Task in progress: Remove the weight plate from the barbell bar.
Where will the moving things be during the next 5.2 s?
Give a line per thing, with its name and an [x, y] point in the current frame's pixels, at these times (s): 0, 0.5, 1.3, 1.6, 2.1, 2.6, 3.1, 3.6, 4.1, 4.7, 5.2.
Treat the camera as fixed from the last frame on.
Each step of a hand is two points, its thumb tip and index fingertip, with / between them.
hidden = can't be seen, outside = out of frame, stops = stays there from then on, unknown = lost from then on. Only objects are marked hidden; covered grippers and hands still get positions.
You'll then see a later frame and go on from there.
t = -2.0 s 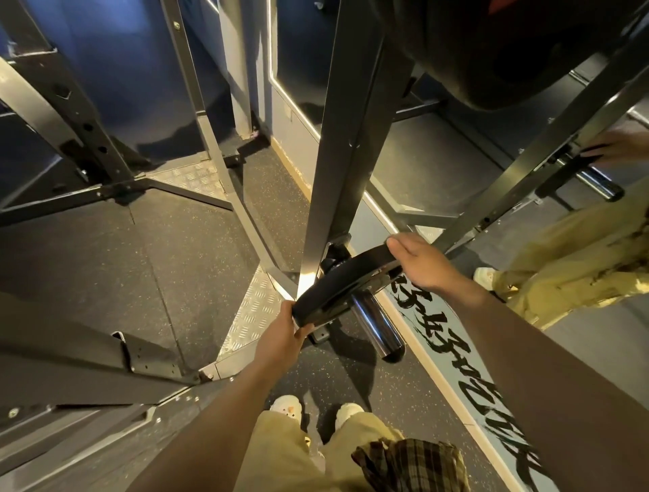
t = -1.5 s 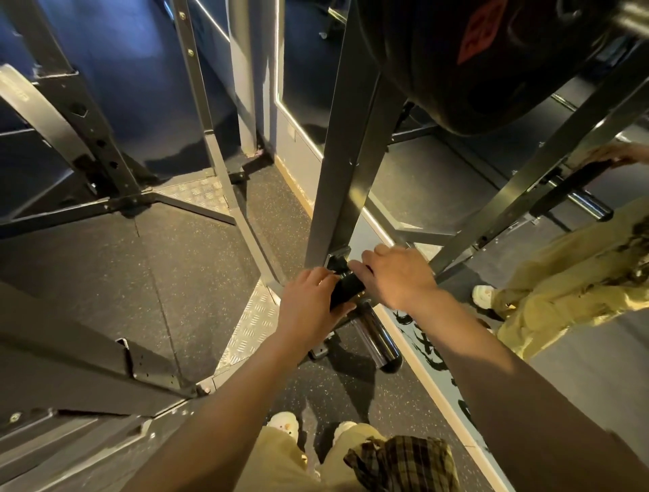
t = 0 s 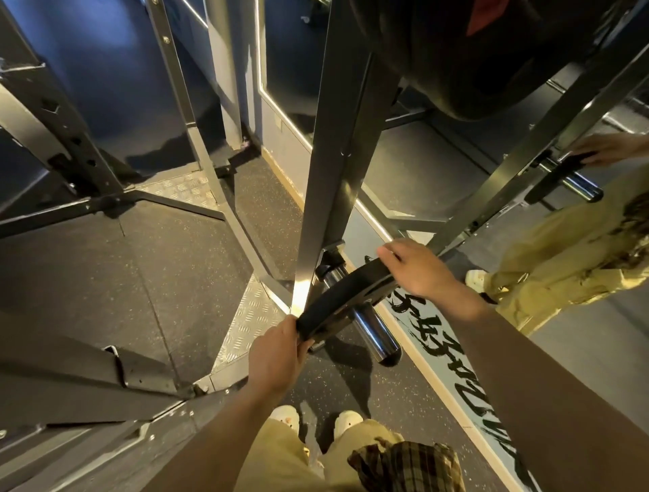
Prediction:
black 5 kg weight plate: [348, 299] [353, 292] [359, 300] [353, 304] [363, 308] [367, 305] [365, 306] [367, 302] [353, 316] [362, 310] [367, 312]
left hand: [310, 334]/[299, 319] [362, 300]/[339, 256] [330, 330]/[320, 313] [323, 339]/[316, 317] [348, 326]/[336, 300] [338, 332]/[330, 306] [333, 339]/[326, 314] [359, 330]/[341, 282] [333, 349]/[332, 326] [344, 350]/[330, 308] [357, 334]/[348, 308]
right hand: [376, 247]/[377, 254] [370, 256]/[375, 265] [397, 250]/[390, 256] [399, 262]/[393, 278] [334, 305]/[339, 295] [410, 268]/[410, 257] [420, 248]/[420, 260] [404, 272]/[398, 275] [367, 260]/[382, 280] [402, 263]/[401, 283] [374, 271]/[390, 279]

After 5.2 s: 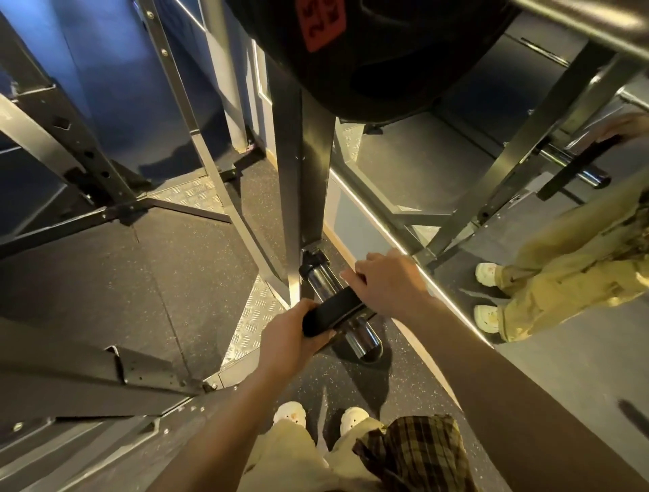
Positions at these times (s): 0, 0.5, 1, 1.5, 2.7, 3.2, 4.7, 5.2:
black 5 kg weight plate: [340, 309] [340, 314] [344, 321] [357, 314] [366, 315] [365, 320] [371, 326] [378, 321]
left hand: [331, 331]/[323, 306] [314, 348]/[307, 326] [343, 351]/[328, 319] [337, 345]/[330, 318] [344, 340]/[333, 318] [350, 352]/[338, 327] [342, 357]/[339, 336] [368, 341]/[356, 317]
right hand: [345, 269]/[362, 276] [375, 260]/[380, 277] [348, 286]/[359, 287] [387, 261]/[387, 280] [403, 271]/[401, 277] [386, 284]/[393, 293] [404, 271]/[402, 278] [402, 286]/[404, 300]

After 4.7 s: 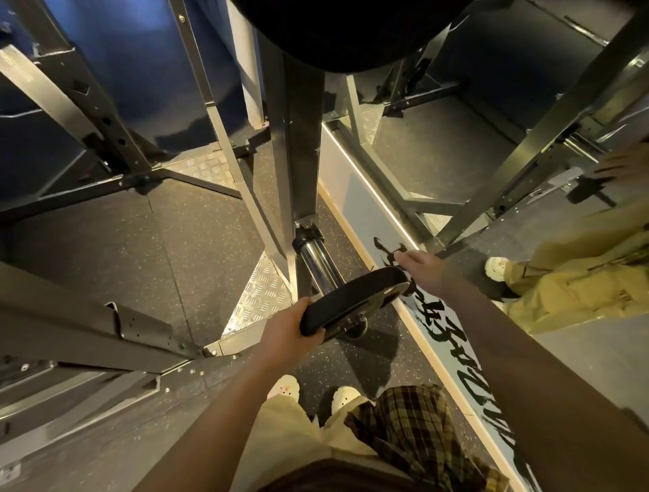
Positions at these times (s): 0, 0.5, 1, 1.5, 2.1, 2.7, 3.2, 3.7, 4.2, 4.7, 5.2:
black 5 kg weight plate: [356, 302] [362, 298] [354, 306] [348, 314] [346, 314] [348, 313] [351, 315] [351, 316] [352, 320] stops
left hand: [324, 330]/[322, 309] [349, 316]/[340, 291] [324, 344]/[319, 318] [313, 358]/[307, 329] [317, 358]/[311, 334] [312, 359]/[301, 332] [310, 364]/[302, 335] [310, 366]/[304, 337] stops
right hand: [395, 250]/[394, 259] [390, 265]/[393, 280] [399, 249]/[393, 260] [400, 266]/[390, 275] [395, 256]/[389, 278] [395, 255]/[386, 269] [397, 257]/[388, 271] [400, 260]/[393, 272] [402, 268]/[398, 281] [403, 276]/[400, 286] [402, 279]/[402, 289]

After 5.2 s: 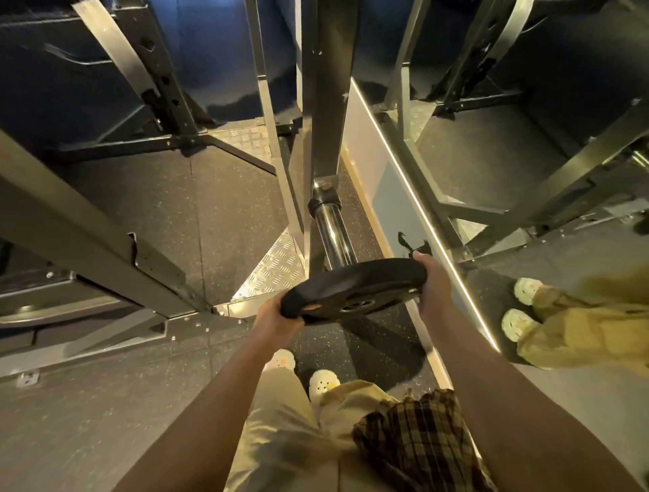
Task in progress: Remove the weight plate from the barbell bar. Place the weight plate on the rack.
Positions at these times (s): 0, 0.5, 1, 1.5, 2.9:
black 5 kg weight plate: [354, 291] [340, 366] outside outside outside
left hand: [300, 324]/[302, 299] [285, 401]/[286, 382] outside outside outside
right hand: [414, 254]/[411, 264] [395, 321]/[387, 326] [143, 387]/[190, 388] outside outside

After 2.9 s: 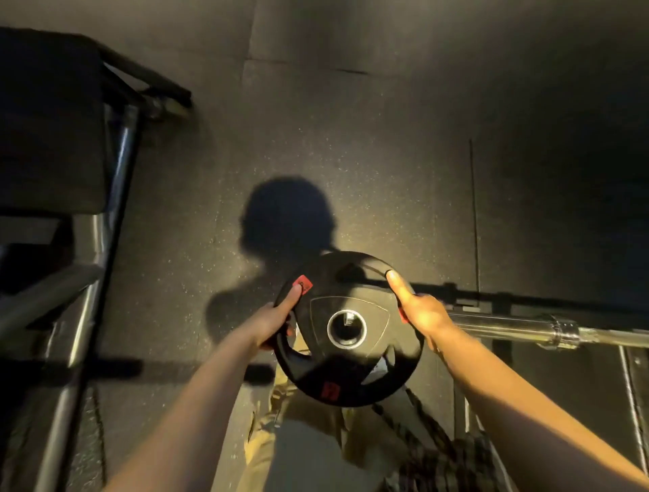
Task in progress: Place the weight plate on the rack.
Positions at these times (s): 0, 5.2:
black 5 kg weight plate: [347, 329] [369, 301]
left hand: [299, 284]/[301, 319] [365, 250]/[373, 262]
right hand: [392, 272]/[395, 314] [345, 297]/[370, 273]

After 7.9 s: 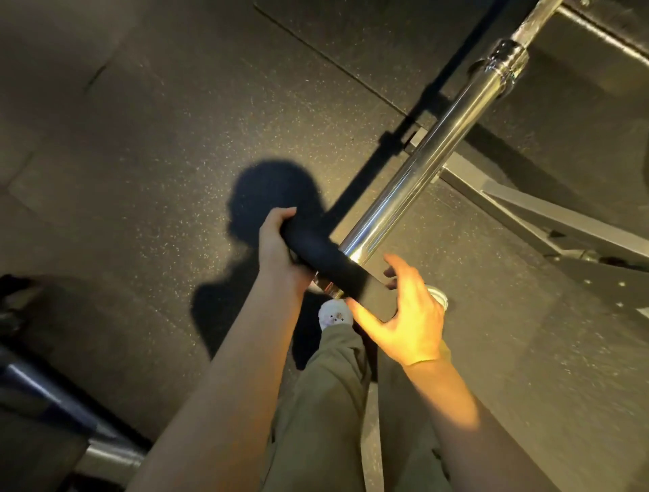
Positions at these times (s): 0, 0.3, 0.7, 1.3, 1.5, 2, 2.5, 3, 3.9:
black 5 kg weight plate: [336, 271] [344, 272] [323, 260] [330, 260] [342, 260] [346, 259] [349, 269] [356, 262] [362, 265]
left hand: [302, 208]/[304, 207] [311, 217]/[298, 211] [300, 210]/[305, 216] [299, 205]/[298, 205] [305, 206]/[286, 200] [310, 207]/[291, 200] [286, 211]/[281, 211] [330, 207]/[305, 193] [347, 211]/[335, 219]
right hand: [347, 300]/[381, 255] [351, 303]/[391, 257] [314, 276]/[342, 256] [333, 277]/[354, 257] [347, 276]/[364, 257] [352, 282]/[370, 257] [369, 308]/[393, 269] [365, 295]/[375, 253] [403, 269]/[389, 271]

